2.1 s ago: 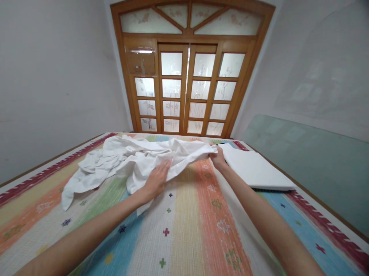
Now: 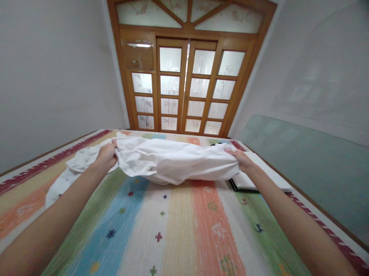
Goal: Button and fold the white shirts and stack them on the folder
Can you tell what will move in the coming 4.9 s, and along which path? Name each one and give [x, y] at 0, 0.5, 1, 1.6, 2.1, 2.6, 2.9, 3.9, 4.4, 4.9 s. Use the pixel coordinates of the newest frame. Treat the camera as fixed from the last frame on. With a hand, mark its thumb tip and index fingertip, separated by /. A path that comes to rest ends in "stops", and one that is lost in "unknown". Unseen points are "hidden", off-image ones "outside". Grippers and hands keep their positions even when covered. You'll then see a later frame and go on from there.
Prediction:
white button-up shirt: [176, 160] [174, 149] [180, 164] [181, 162] [172, 176] [171, 195] [171, 194] [184, 185] [182, 193] [181, 191]
left hand: [119, 140]/[121, 141] [102, 118]/[99, 122] [124, 164]/[115, 175] [128, 154]/[127, 148] unknown
right hand: [222, 151]/[223, 152] [253, 132]/[254, 131] [239, 158]/[236, 160] [232, 140]/[233, 141] [250, 152]/[254, 156] [224, 157]/[230, 156] [186, 152]/[185, 150] [164, 155]/[167, 159] [179, 157]/[180, 159] [177, 159]/[178, 162]

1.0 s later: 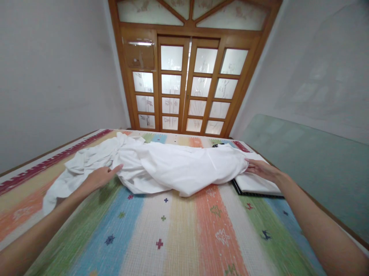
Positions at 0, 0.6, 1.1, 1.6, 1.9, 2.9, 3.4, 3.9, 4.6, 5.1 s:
white button-up shirt: [182, 166] [183, 165] [173, 178] [172, 199] [172, 198] [185, 188] [183, 196] [182, 193] [177, 194] [172, 189]
left hand: [123, 166]/[114, 177] [127, 155]/[127, 149] unknown
right hand: [243, 160]/[240, 162] [236, 141]/[237, 142] [254, 154]/[258, 158] [227, 159]/[233, 158] [188, 154]/[186, 151] [165, 156]/[168, 161] [180, 158]/[181, 160] [178, 160]/[179, 164] [172, 158]/[172, 157] [169, 148]/[170, 145]

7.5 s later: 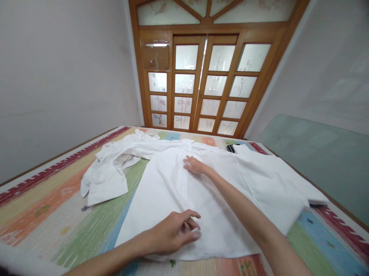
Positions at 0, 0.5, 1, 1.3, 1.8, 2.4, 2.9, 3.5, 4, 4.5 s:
left hand: [197, 234]/[200, 218] [145, 186]/[138, 176] [138, 196]/[133, 180] [130, 196]/[127, 181] [126, 194]/[125, 184] [142, 188]/[141, 181] [188, 171]/[186, 164] [190, 165]/[188, 157] [189, 163]/[190, 160] [191, 166]/[190, 159]
right hand: [185, 167]/[184, 161] [184, 169]/[187, 162] [192, 173]/[190, 168] [191, 184]/[189, 176] [193, 205]/[194, 188] [189, 224]/[190, 199] [190, 226]/[190, 199] [194, 248]/[192, 212] [239, 208]/[235, 194] [286, 197]/[285, 195]

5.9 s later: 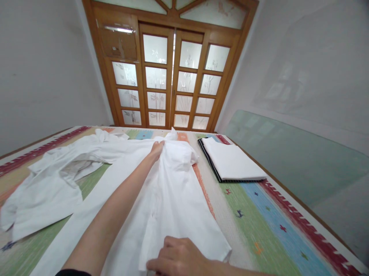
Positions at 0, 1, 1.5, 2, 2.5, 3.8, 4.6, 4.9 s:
white button-up shirt: [157, 192] [150, 187] [152, 190] [151, 187] [154, 188] stops
left hand: [165, 142]/[165, 142] [151, 155]/[153, 149] [151, 158]/[154, 154] [153, 157]/[156, 151] [160, 162]/[160, 153] [161, 165]/[162, 156] [158, 161]/[161, 159] [160, 163]/[163, 160]
right hand: outside/[148, 274] [229, 260]/[225, 263] [197, 163]/[194, 162] [201, 140]/[202, 146] [202, 152]/[203, 141] [229, 152]/[232, 143] [212, 194]/[212, 198] [217, 194]/[217, 199]

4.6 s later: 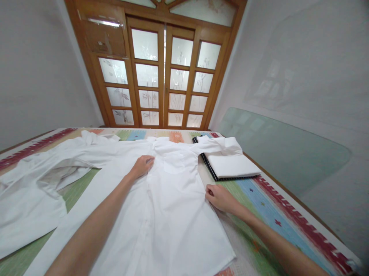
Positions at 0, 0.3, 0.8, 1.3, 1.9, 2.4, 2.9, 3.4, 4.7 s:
left hand: [152, 162]/[155, 160] [154, 165]/[157, 161] [153, 165]/[156, 158] [153, 165]/[156, 159] [155, 164]/[155, 153] [154, 165]/[155, 160] [148, 167]/[149, 157] [138, 203]/[140, 185] [109, 164]/[109, 161]
right hand: [208, 194]/[208, 198] [213, 193]/[213, 198] [199, 174]/[203, 176] [203, 178]/[204, 178] [214, 213]/[219, 213] [224, 238]/[238, 247] [222, 233]/[233, 234] [172, 215]/[167, 194] [194, 228]/[184, 206]

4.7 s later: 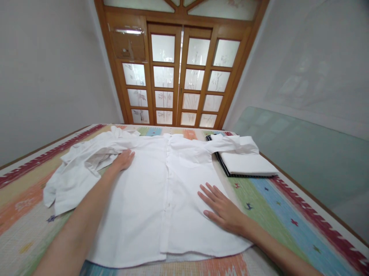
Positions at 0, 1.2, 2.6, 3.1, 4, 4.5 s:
white button-up shirt: [169, 184] [172, 185] [175, 185] [174, 179] [172, 172] [173, 173]
left hand: [133, 154]/[132, 152] [126, 169]/[130, 165] [168, 159]/[166, 154] [173, 159]/[172, 153] [172, 158]/[169, 152] [174, 160]/[174, 153]
right hand: [206, 214]/[197, 194] [255, 239]/[252, 243] unknown

